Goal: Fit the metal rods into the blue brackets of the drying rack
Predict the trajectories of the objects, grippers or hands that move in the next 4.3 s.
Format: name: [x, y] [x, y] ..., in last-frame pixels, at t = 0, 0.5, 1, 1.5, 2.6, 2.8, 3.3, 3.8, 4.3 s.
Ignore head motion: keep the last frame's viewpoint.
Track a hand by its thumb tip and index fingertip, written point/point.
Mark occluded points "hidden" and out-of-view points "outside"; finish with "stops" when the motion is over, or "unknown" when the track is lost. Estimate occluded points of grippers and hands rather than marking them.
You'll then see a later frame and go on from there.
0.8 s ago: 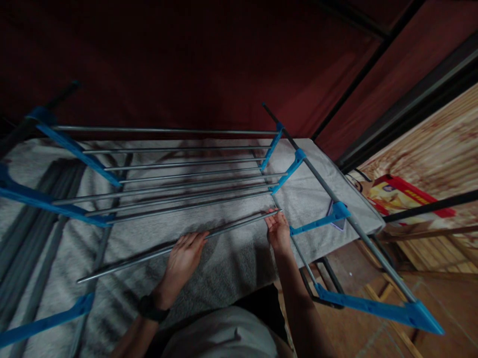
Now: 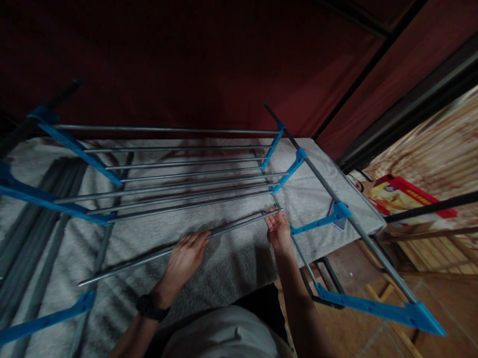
thin silver metal rod: [209, 235] [213, 235] [222, 224] stops
left hand: [206, 241]/[211, 236] [206, 242]/[212, 236] [177, 239]/[178, 238] [181, 239]/[185, 237] [164, 234]/[159, 234] [173, 233]/[169, 235] [175, 231]/[170, 239] [178, 235]/[171, 235] [177, 234]/[170, 236]
right hand: [279, 211]/[278, 212] [269, 214]/[270, 215] [281, 209]/[281, 213] [261, 216]/[261, 216] [255, 221]/[256, 219] stops

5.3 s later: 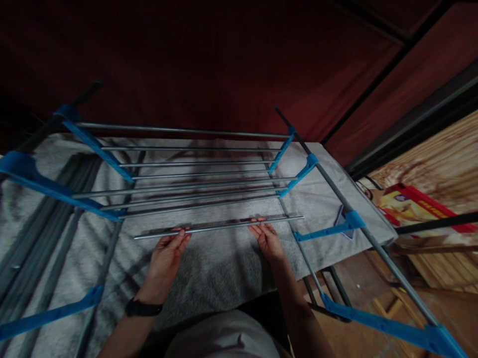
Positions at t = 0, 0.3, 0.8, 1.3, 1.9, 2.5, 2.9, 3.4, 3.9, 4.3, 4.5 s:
thin silver metal rod: [227, 226] [225, 225] [225, 226] [226, 227] [218, 229] [220, 229] [221, 229] [221, 229] [215, 229] [209, 231] [206, 231]
left hand: [187, 230]/[176, 236] [185, 228]/[174, 237] [183, 226]/[172, 240] [193, 232]/[185, 237] [163, 233]/[163, 240] [142, 233]/[141, 243] [147, 233]/[142, 239] [164, 232]/[156, 240] [165, 230]/[156, 242] [187, 231]/[178, 235] [182, 230]/[169, 242]

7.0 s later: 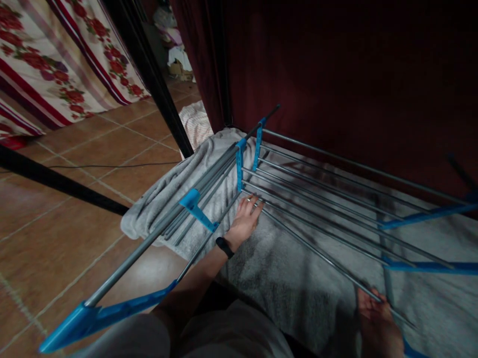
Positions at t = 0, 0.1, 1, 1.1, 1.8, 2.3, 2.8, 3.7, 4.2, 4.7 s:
thin silver metal rod: [305, 244] [305, 244] [304, 247] [301, 246] [291, 236] stops
left hand: [251, 216]/[264, 205] [250, 217]/[264, 207] [269, 230]/[281, 229] [269, 232]/[282, 232] [264, 224]/[273, 223] [269, 227]/[272, 229] [264, 228]/[267, 228] stops

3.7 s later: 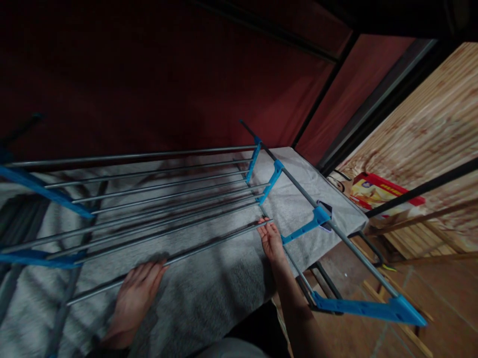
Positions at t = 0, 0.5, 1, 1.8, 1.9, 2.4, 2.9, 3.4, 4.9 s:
thin silver metal rod: [196, 251] [196, 252] [196, 251] [201, 245] [201, 246] [208, 241] [212, 241] [209, 245] [208, 244]
left hand: [160, 274]/[168, 265] [162, 271]/[167, 263] [161, 270]/[165, 267] [161, 272]/[168, 263] [161, 271]/[168, 262] [140, 268]/[144, 263] [132, 271]/[133, 258] [113, 274]/[85, 281] [153, 258]/[146, 273]

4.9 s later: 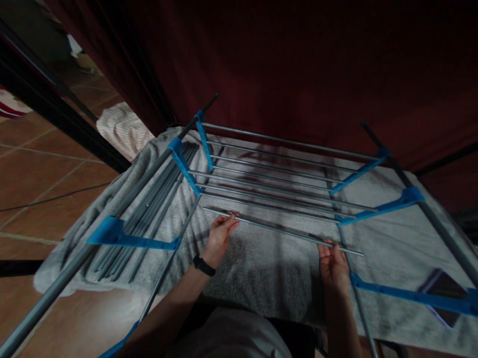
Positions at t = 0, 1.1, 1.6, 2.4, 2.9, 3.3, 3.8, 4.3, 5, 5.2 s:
right hand: [335, 244]/[336, 246] [334, 244]/[333, 244] [327, 242]/[329, 242] stops

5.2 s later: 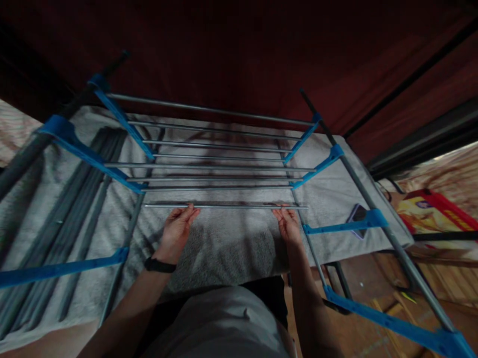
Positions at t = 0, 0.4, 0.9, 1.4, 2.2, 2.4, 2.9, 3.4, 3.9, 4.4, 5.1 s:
thin silver metal rod: [230, 207] [227, 206] [227, 207] [226, 207] [225, 209] [224, 208] [224, 210] [231, 211] [231, 212] [246, 212] [251, 211]
left hand: [196, 203]/[184, 215] [193, 202]/[181, 214] [192, 202]/[181, 213] [189, 204]/[181, 212] [188, 201]/[179, 213] [189, 199]/[179, 214] [192, 200]/[184, 211] [178, 203]/[180, 211] [156, 207]/[160, 211] [179, 208]/[182, 216] [181, 209]/[177, 207]
right hand: [282, 208]/[285, 208] [290, 206]/[289, 207] [291, 206]/[289, 208] [295, 207]/[292, 205] [301, 206]/[293, 206] [299, 206]/[293, 206] [292, 206]/[290, 205] [294, 207]/[292, 208] [295, 207]/[292, 208] [288, 208]/[289, 207] [289, 207]/[290, 207]

